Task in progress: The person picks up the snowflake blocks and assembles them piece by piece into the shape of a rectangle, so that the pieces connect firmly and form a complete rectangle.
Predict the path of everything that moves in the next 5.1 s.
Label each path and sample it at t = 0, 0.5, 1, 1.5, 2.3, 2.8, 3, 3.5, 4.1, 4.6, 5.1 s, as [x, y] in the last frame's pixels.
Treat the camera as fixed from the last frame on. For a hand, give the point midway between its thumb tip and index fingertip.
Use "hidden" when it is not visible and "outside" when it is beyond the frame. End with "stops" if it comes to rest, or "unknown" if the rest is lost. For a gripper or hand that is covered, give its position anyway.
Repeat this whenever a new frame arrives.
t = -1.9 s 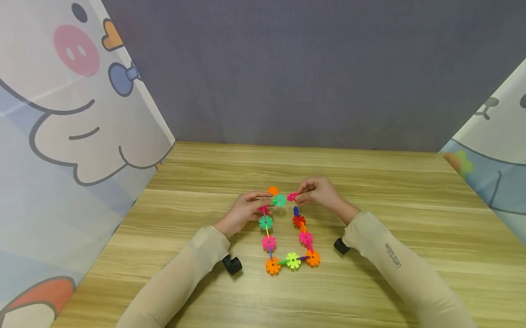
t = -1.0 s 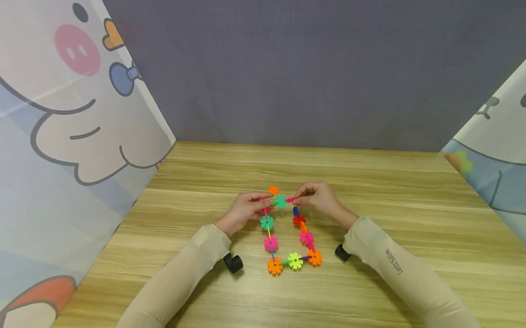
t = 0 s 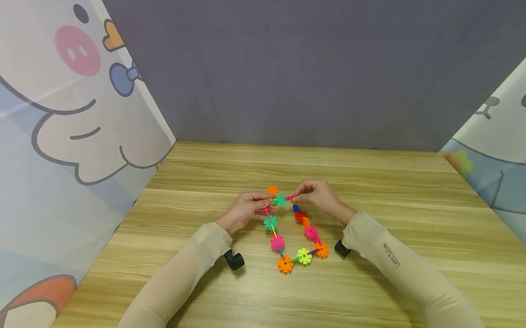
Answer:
orange snowflake block: [273, 190] [273, 190] [273, 190] [273, 190] [273, 190] [273, 190] [272, 191] [275, 190] [279, 190] [287, 188] [289, 193]
right hand: [294, 201] [294, 199] [289, 199] [286, 198] [279, 187] [273, 188] [270, 189] [275, 193] [279, 189] [288, 187] [292, 193]

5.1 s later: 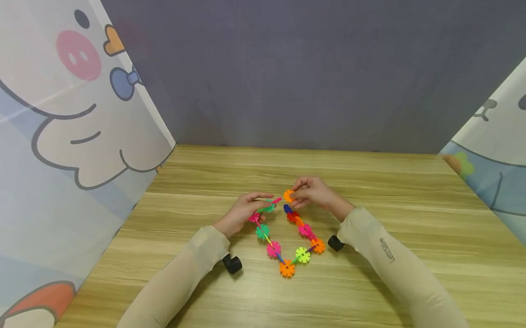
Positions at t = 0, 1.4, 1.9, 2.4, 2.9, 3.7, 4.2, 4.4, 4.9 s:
multicolored snowflake block frame: [284, 234] [286, 239] [288, 240] [287, 240] [287, 240] [292, 235] [295, 234] stops
orange snowflake block: [289, 196] [285, 201] [284, 203] [279, 202] stops
right hand: [292, 196] [289, 201] [286, 202] [288, 208] [284, 217] [290, 210] stops

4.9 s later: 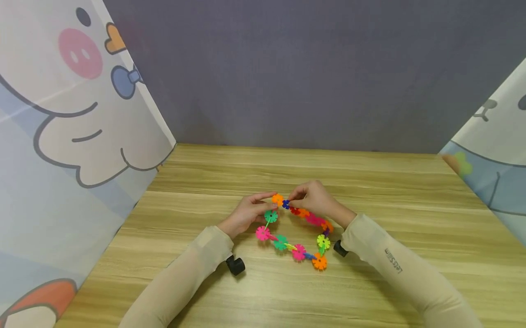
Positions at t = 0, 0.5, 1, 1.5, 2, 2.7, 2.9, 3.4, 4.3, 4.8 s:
multicolored snowflake block frame: [297, 231] [298, 230] [301, 233] [303, 236] [300, 235] [300, 231] [300, 231] [294, 222] [296, 207] [295, 201]
orange snowflake block: [278, 200] [278, 199] [282, 201] [284, 203] [282, 201] [283, 199] [282, 199] [274, 193] [271, 183] [270, 181]
left hand: [275, 202] [276, 201] [280, 203] [282, 205] [281, 204] [281, 201] [280, 201] [272, 195] [268, 185] [267, 182]
right hand: [289, 206] [288, 205] [291, 206] [293, 209] [290, 210] [295, 206] [297, 205] [317, 203] [328, 191] [328, 183]

